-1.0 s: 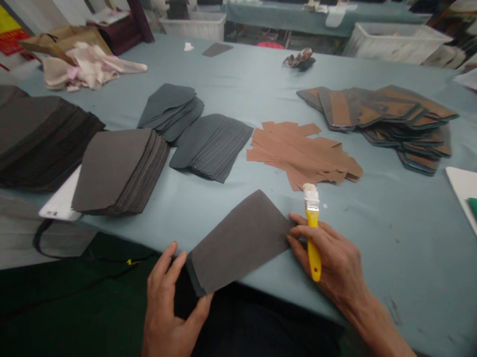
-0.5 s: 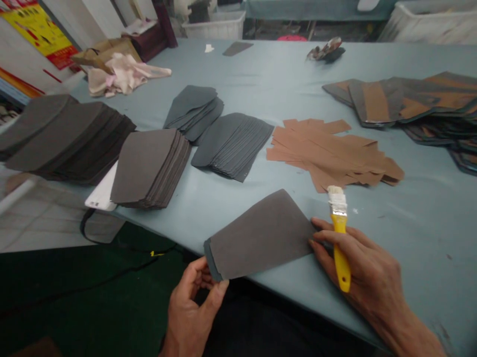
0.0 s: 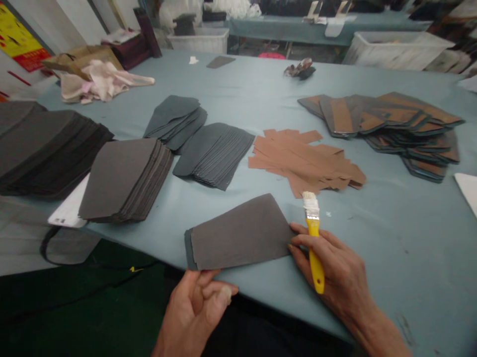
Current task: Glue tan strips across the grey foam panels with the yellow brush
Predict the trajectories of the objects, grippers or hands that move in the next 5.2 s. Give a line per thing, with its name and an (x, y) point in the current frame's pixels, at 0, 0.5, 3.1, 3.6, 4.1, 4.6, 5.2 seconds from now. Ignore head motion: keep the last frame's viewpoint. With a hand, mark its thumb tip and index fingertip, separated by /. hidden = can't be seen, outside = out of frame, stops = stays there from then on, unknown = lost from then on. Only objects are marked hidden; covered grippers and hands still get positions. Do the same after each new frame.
yellow-handled glue brush: (315, 243) (315, 242) (368, 231) (329, 203) (301, 194) (318, 202) (323, 230)
grey foam panel with dark green backing: (240, 235) (239, 232) (269, 248) (266, 252) (260, 258) (264, 249) (257, 238)
left hand: (224, 280)/(222, 265) (226, 248)/(229, 264) (241, 234)/(248, 230) (261, 230)/(267, 234) (270, 233)/(272, 235) (245, 209)/(250, 206) (224, 208)/(227, 196)
right hand: (294, 243)/(293, 244) (296, 243)/(293, 244) (335, 227)/(347, 238) (297, 211)/(311, 211) (276, 215)/(290, 208) (290, 206)/(306, 212) (297, 230)/(310, 238)

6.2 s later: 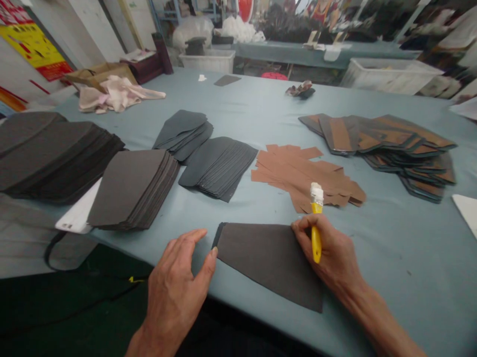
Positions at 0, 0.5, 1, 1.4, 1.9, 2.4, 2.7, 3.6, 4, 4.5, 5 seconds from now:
yellow-handled glue brush: (317, 222) (336, 234) (280, 239) (265, 242) (261, 241) (262, 242) (261, 241) (259, 243) (258, 240) (257, 241) (260, 237)
left hand: (215, 248)/(209, 233) (255, 284)/(264, 266) (259, 284)/(267, 265) (264, 292)/(268, 263) (262, 290)/(269, 265) (262, 286)/(269, 270) (263, 285)/(269, 268) (265, 288)/(271, 267) (266, 289)/(270, 268) (264, 287)/(269, 279) (266, 288)/(268, 280)
right hand: (296, 227)/(300, 232) (341, 228)/(315, 224) (276, 226)/(271, 236) (253, 228)/(256, 246) (249, 228)/(256, 248) (248, 228)/(255, 247) (248, 228)/(254, 247) (242, 231)/(250, 248) (241, 227)/(248, 244) (239, 228)/(249, 251) (244, 225)/(251, 243)

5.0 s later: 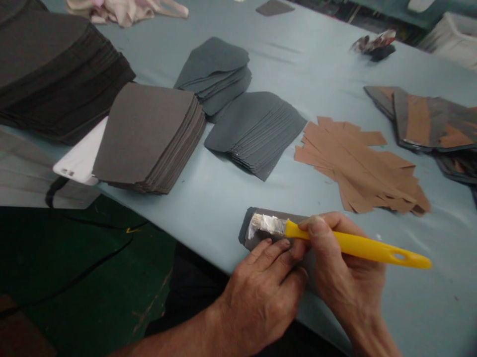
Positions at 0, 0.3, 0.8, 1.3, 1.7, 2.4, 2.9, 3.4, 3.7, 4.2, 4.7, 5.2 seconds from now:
yellow-handled glue brush: (328, 238) (320, 237) (323, 235) (325, 244) (326, 243) outside outside outside (464, 296) (461, 297) (464, 304) (463, 304)
left hand: (303, 285)/(304, 276) (302, 286)/(308, 269) (302, 285)/(307, 269) (300, 281)/(304, 275) (300, 281)/(306, 273) (298, 275)/(310, 272) (297, 274)/(310, 270) stops
right hand: (307, 218)/(303, 238) (298, 217)/(296, 237) (301, 211)/(299, 234) (308, 221)/(305, 248) (311, 218)/(302, 243) outside/(442, 255) outside/(439, 281) outside/(438, 285) (473, 273)/(427, 280) (470, 274)/(426, 279) outside/(437, 287) (475, 282)/(429, 288)

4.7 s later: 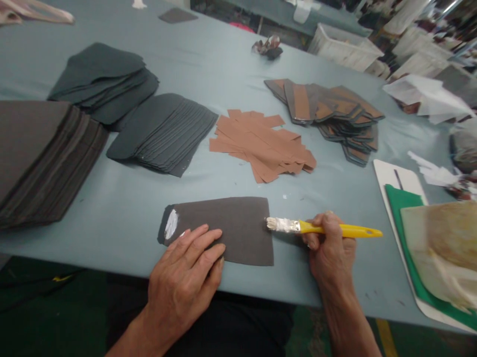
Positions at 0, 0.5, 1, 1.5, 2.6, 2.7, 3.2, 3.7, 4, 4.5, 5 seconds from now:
yellow-handled glue brush: (323, 229) (322, 230) (325, 231) (328, 231) (327, 227) (329, 227) (321, 227) (326, 229) (327, 230) (336, 229) (338, 229)
right hand: (326, 210)/(314, 224) (322, 211)/(309, 226) (314, 209)/(306, 231) (315, 206)/(306, 229) (316, 204)/(305, 228) (320, 204)/(308, 227) (314, 205)/(303, 227) (314, 204)/(303, 225) (316, 204)/(305, 226) (323, 206)/(311, 229) (327, 205)/(315, 227)

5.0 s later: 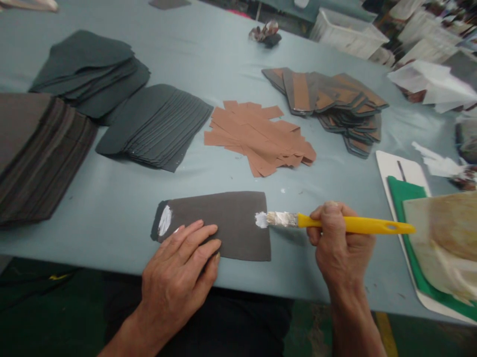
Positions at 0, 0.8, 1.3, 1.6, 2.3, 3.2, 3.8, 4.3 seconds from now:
yellow-handled glue brush: (336, 223) (342, 223) (331, 225) (333, 221) (320, 210) stops
right hand: (326, 198)/(313, 222) (330, 201)/(317, 222) (323, 202)/(310, 223) (329, 199)/(315, 219) (324, 189)/(311, 206) (330, 186)/(314, 204) stops

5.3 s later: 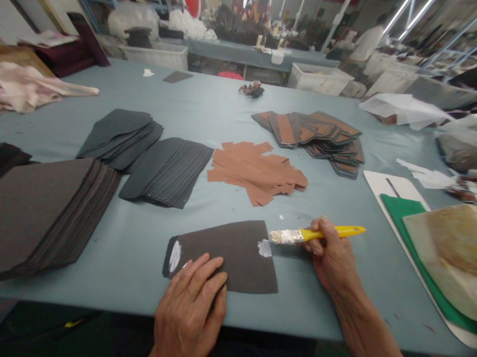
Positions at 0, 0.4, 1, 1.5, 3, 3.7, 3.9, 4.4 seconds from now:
right hand: (319, 215)/(312, 230) (319, 215)/(311, 230) (317, 216)/(311, 231) (315, 219)/(308, 233) stops

